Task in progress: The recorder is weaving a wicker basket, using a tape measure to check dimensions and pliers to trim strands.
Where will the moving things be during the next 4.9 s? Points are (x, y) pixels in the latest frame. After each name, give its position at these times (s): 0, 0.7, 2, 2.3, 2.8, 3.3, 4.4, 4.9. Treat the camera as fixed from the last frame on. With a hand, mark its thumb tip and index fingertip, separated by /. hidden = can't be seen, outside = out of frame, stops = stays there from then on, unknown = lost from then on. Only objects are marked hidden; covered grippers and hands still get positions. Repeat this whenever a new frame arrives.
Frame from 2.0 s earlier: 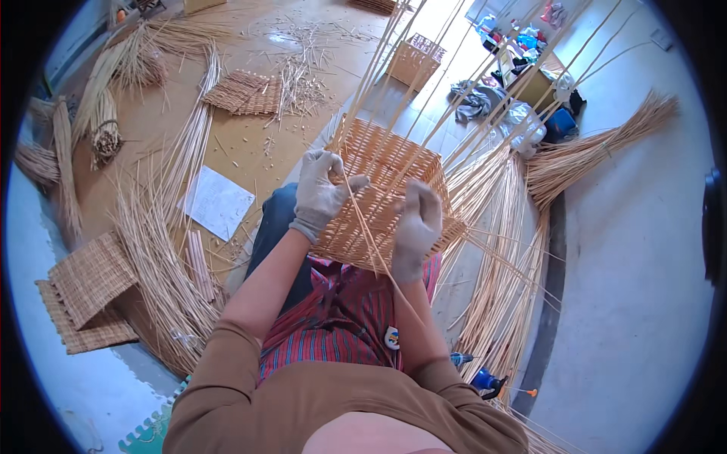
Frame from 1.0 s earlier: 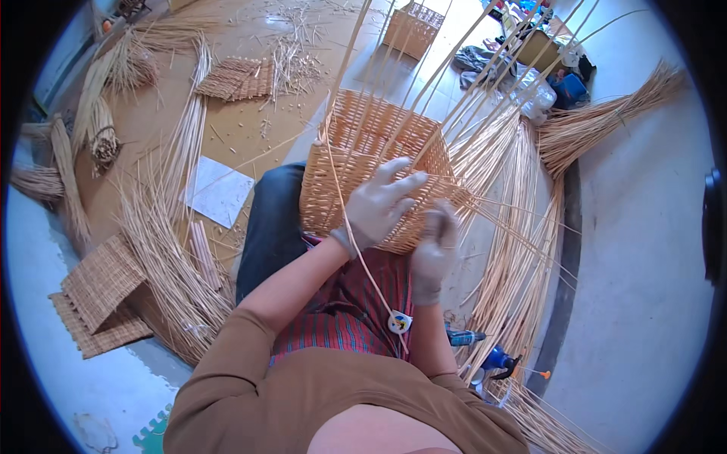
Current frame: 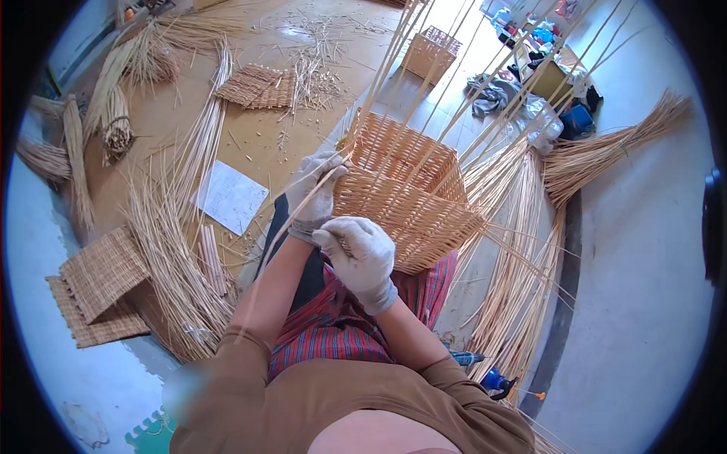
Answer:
wicker basket with long upright stakes: (403, 195) (399, 195) (401, 201) (387, 202) (389, 203) (384, 205) (391, 201) (391, 201)
blue and white tape measure: (405, 338) (405, 338) (405, 338) (405, 338) (405, 338) (405, 338) (379, 320) (354, 265)
red-handled cutting pliers: hidden hidden hidden hidden hidden hidden (449, 342) (463, 321)
left hand: (339, 171)/(340, 161) (352, 181)/(344, 153) (393, 209)/(411, 181) (341, 197)/(323, 173) (331, 176)/(324, 145) (360, 171)/(373, 129) (400, 342)/(407, 295) (377, 235)/(378, 246)
right hand: (322, 232)/(331, 228) (385, 209)/(378, 200) (469, 218)/(487, 198) (439, 243)/(450, 237) (434, 229)/(457, 215) (410, 187)/(440, 153) (395, 329)/(399, 318) (373, 334)/(373, 335)

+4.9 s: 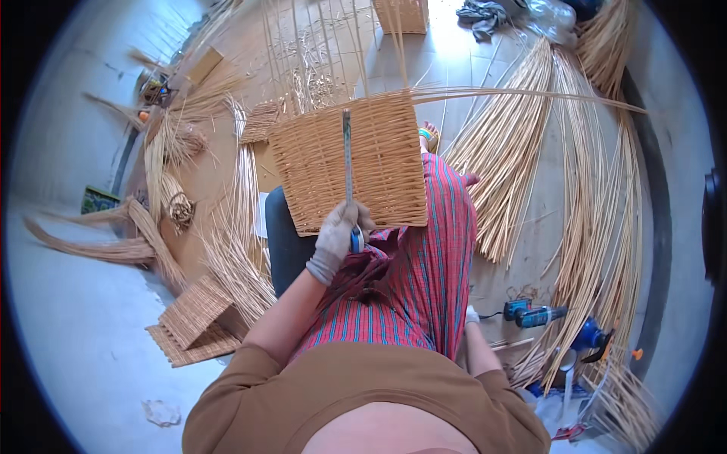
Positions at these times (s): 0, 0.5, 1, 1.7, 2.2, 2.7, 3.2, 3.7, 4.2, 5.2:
wicker basket with long upright stakes: (350, 162) (350, 162) (350, 162) (350, 162) (350, 162) (357, 173) (356, 170) (358, 167) (366, 169) (350, 168)
blue and white tape measure: (357, 238) (408, 259) (412, 256) (379, 257) (385, 260) hidden hidden hidden hidden hidden
red-handled cutting pliers: (509, 274) (529, 248) (543, 227) (488, 247) (506, 216) (384, 190) (329, 145) (336, 128) (313, 125) (403, 227)
left hand: (363, 203)/(375, 213) (397, 223)/(410, 227) (406, 225)/(415, 224) (367, 231)/(376, 234) (374, 233)/(384, 236) (304, 177)/(295, 170) (319, 158)/(303, 136) (321, 162)/(296, 140) (321, 163)/(296, 146) (388, 243)/(383, 192)
right hand: (462, 308)/(465, 309) (474, 297)/(477, 295) (549, 249)/(538, 250) (474, 252)/(491, 232) (486, 237)/(498, 205) (379, 221)/(386, 171) (336, 167)/(332, 121) (349, 138)/(329, 105) (327, 108)/(316, 106) (388, 263)/(382, 239)

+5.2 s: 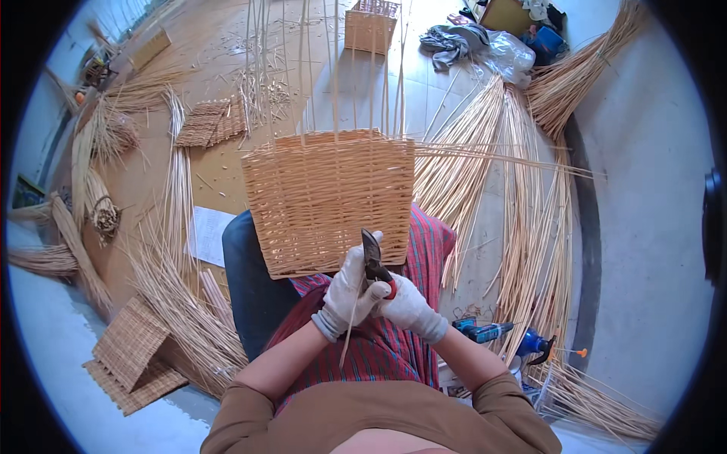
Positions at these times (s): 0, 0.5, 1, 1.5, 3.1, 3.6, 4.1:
blue and white tape measure: hidden (365, 301) (345, 214) (340, 244) (374, 219) (374, 290) (373, 294)
red-handled cutting pliers: (376, 266) (465, 217) (414, 95) (426, 134) (447, 244) (437, 272) (449, 264)
left hand: (389, 292)/(367, 233) (366, 265)/(377, 264) (339, 162)/(357, 155) (333, 190)/(356, 189) (360, 183)/(378, 193) (366, 260)/(371, 261) (364, 263)/(375, 268)
right hand: (370, 304)/(360, 280) (438, 230)/(435, 214) (425, 120)/(426, 117) (435, 145)/(431, 135) (425, 265)/(422, 255) (416, 284)/(413, 276) (438, 270)/(424, 268)

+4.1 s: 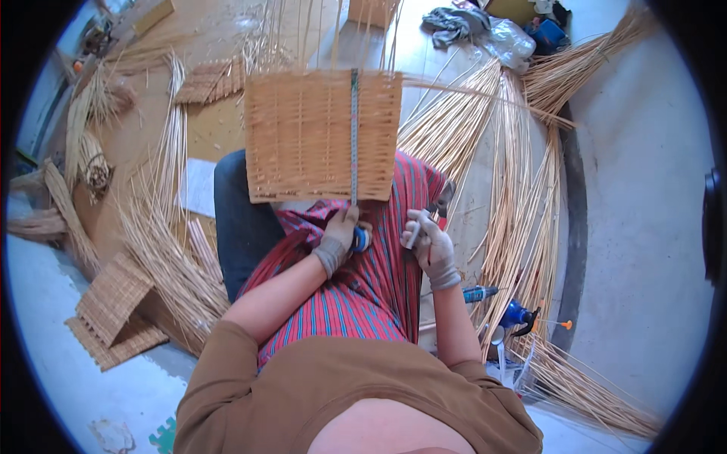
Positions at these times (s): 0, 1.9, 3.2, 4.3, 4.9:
wicker basket with long upright stakes: (321, 136) (321, 136) (321, 136) (336, 133) (335, 129)
blue and white tape measure: (360, 238) hidden (342, 235) (319, 243) (314, 242)
left hand: (354, 206)/(364, 213) (263, 81)/(263, 75) (301, 176)/(313, 172) (315, 193)/(328, 199) (307, 198)/(316, 199)
right hand: (427, 214)/(412, 213) (381, 72)/(390, 77) (330, 206)/(335, 210) (314, 56)/(309, 63) (316, 54)/(312, 55)

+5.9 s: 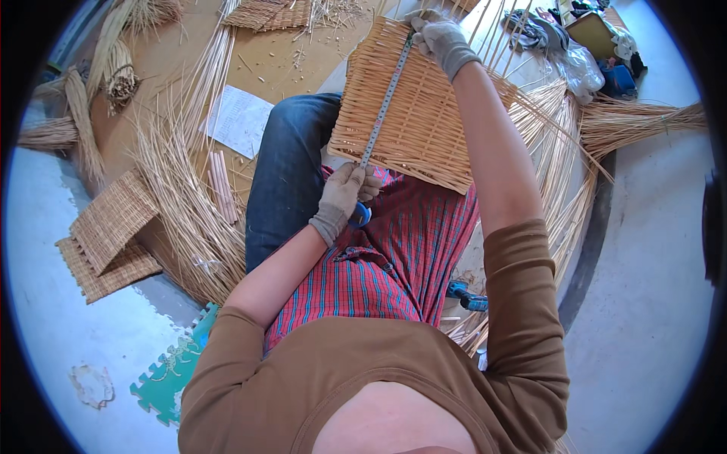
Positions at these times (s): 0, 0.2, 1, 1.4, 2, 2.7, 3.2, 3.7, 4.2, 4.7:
blue and white tape measure: (360, 213) (368, 212) (377, 213) (381, 213) (406, 217) (404, 216) (412, 218) (427, 221) (435, 223) (433, 205)
left hand: (360, 167)/(370, 170) (372, 170)/(381, 173) (386, 172)/(396, 178) (386, 173)/(395, 178) (411, 179)/(418, 185) (412, 178)/(420, 183) (417, 181)/(424, 186) (435, 186)/(442, 191) stops
right hand: (409, 19)/(404, 15) (416, 23)/(420, 21) (433, 26)/(443, 31) (439, 31)/(448, 22) (447, 36)/(453, 36) (454, 39)/(462, 41) (457, 44)/(462, 43) (481, 56)/(487, 58) (477, 56)/(477, 60) (476, 146)/(471, 138)

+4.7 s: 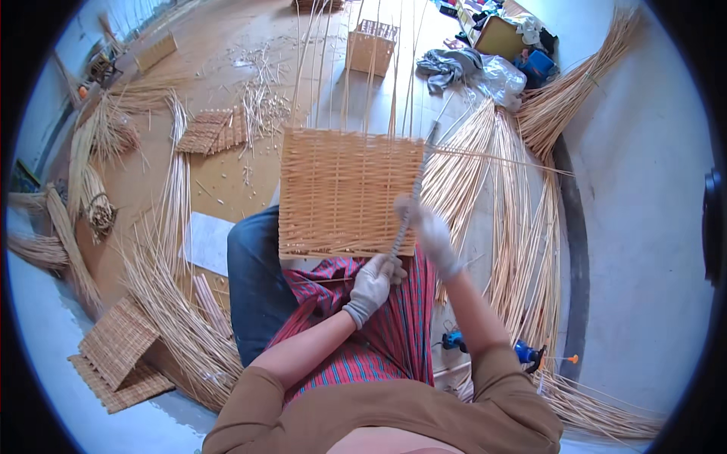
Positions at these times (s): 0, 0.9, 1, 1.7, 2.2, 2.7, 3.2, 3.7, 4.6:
wicker basket with long upright stakes: (350, 193) (324, 196) (313, 206) (344, 208) (329, 232) (329, 237) (335, 210) (329, 211) (328, 206)
blue and white tape measure: (386, 276) hidden hidden (394, 328) stops
left hand: (387, 262)/(395, 260) (400, 157)/(389, 135) (387, 161)/(376, 139) (280, 143)/(269, 111) (259, 207)/(236, 167) (258, 251)/(229, 217) (263, 205)/(252, 196) (249, 215)/(245, 214) (280, 197)/(269, 180)
right hand: (403, 209)/(400, 203) (380, 337)/(381, 321) (389, 315)/(388, 301) (398, 217)/(413, 193) (428, 192)/(427, 179) (417, 196)/(408, 185) (414, 168)/(405, 164) (385, 224)/(395, 206) (353, 174)/(353, 170)

